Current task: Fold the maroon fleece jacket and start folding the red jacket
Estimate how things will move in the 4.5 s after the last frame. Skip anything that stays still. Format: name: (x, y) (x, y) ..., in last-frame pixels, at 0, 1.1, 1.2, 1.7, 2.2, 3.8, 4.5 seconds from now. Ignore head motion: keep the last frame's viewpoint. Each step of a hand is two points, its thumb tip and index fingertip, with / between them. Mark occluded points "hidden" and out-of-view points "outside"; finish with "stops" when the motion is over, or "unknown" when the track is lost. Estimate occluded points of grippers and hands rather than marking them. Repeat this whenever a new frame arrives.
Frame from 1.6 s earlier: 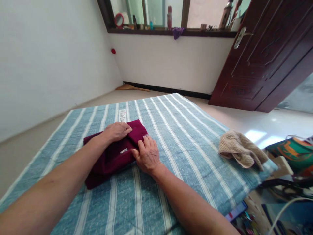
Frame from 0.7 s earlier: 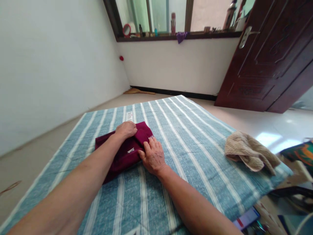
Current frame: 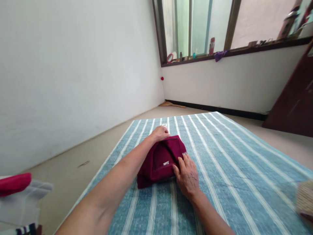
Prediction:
maroon fleece jacket: (161, 161) (162, 162) (163, 162) (164, 164) (164, 163) (181, 187) (178, 188)
left hand: (168, 136)/(168, 138) (156, 139)/(152, 142) (157, 139)/(153, 142) (161, 140)/(157, 144) (162, 141)/(157, 144) (180, 208)/(183, 194) (174, 198)/(169, 176)
right hand: (175, 166)/(178, 158) (182, 162)/(183, 157) (188, 159)/(188, 157) (184, 178)/(185, 182) (168, 169)/(169, 172) (182, 158)/(183, 153) (179, 190)/(181, 174)

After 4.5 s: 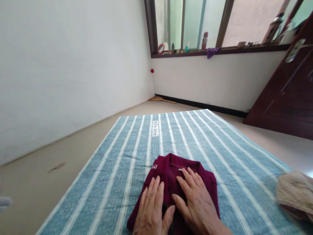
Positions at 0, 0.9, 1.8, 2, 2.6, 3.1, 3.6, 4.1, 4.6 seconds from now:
maroon fleece jacket: (174, 195) (177, 199) (175, 197) (175, 197) (175, 196) (179, 185) (178, 177) stops
left hand: (169, 206)/(164, 183) (157, 177)/(156, 173) (161, 171)/(159, 168) (161, 171)/(160, 168) (161, 173)/(162, 169) (158, 165)/(157, 156) (159, 161)/(157, 159) (155, 157)/(155, 155) (157, 157)/(156, 156)
right hand: (174, 195)/(175, 178) (198, 188)/(201, 171) (209, 189)/(219, 177) (209, 186)/(219, 176) (211, 181)/(214, 177) (210, 164)/(213, 156) (197, 157)/(199, 155) (197, 153)/(197, 155) (196, 154)/(196, 155)

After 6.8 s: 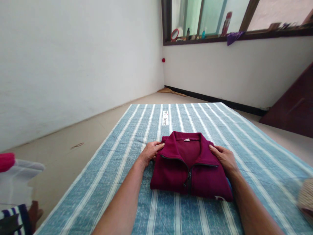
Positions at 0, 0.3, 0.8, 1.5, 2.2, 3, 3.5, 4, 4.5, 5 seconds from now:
left hand: (167, 144)/(166, 146) (167, 144)/(166, 146) (167, 144)/(166, 146) (167, 144)/(166, 146) (166, 143)/(165, 147) (164, 144)/(163, 145) (163, 144)/(161, 139) (164, 145)/(164, 142) stops
right hand: (209, 145)/(208, 147) (209, 145)/(208, 148) (208, 145)/(208, 147) (208, 145)/(207, 147) (217, 142)/(220, 140) (183, 170)/(185, 154) (168, 140)/(176, 148) (170, 140)/(173, 145) (169, 138)/(175, 140) (169, 139)/(174, 139)

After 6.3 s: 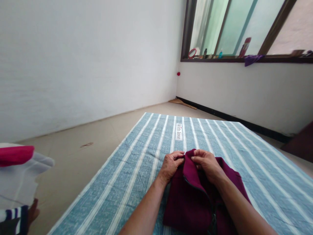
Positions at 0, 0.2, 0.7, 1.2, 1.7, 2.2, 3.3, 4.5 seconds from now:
left hand: (187, 160)/(189, 158) (185, 160)/(188, 157) (185, 161)/(185, 155) (185, 162)/(185, 157) (184, 161)/(185, 158) (184, 161)/(185, 157) (184, 156)/(183, 152) (186, 149)/(190, 148)
right hand: (190, 159)/(195, 157) (190, 159)/(194, 157) (191, 160)/(193, 153) (192, 158)/(191, 150) (185, 191)/(178, 184) (190, 191)/(184, 188) (186, 188)/(184, 190) (187, 188)/(184, 188)

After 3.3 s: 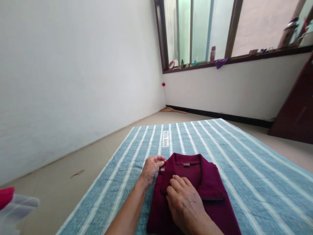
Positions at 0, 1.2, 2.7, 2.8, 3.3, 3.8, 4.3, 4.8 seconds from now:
maroon fleece jacket: (191, 196) (190, 196) (191, 195) (190, 195) (190, 194) (189, 192) (190, 195) (196, 200)
left hand: (166, 163)/(166, 160) (171, 156)/(174, 154) (183, 182)/(180, 170) (182, 182)/(180, 170) (180, 181)/(179, 171) (171, 173)/(170, 163) (164, 173)/(163, 178) (168, 175)/(163, 181)
right hand: (169, 194)/(167, 197) (169, 194)/(167, 194) (205, 187)/(203, 176) (206, 187)/(203, 176) (209, 189)/(203, 178) (224, 183)/(222, 174) (221, 181)/(220, 184) (217, 183)/(217, 188)

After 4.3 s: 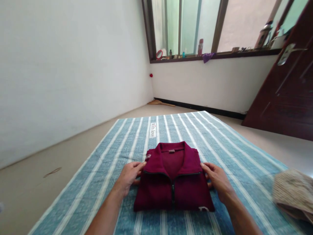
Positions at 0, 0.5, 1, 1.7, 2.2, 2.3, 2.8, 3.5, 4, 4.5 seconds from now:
maroon fleece jacket: (173, 178) (178, 182) (180, 183) (178, 182) (176, 181) (176, 181) (174, 180) (173, 180) (172, 178) (173, 176)
left hand: (149, 162)/(148, 166) (153, 163)/(148, 169) (151, 167)/(154, 162) (153, 174)/(156, 162) (155, 172)/(157, 162) (155, 172)/(157, 162) (155, 170)/(157, 160) (154, 168)/(156, 158) (151, 158)/(154, 160) (153, 157)/(154, 159)
right hand: (199, 163)/(199, 166) (196, 165)/(196, 170) (201, 168)/(202, 167) (197, 168)/(199, 167) (195, 174)/(194, 165) (195, 176)/(194, 165) (193, 172)/(193, 165) stops

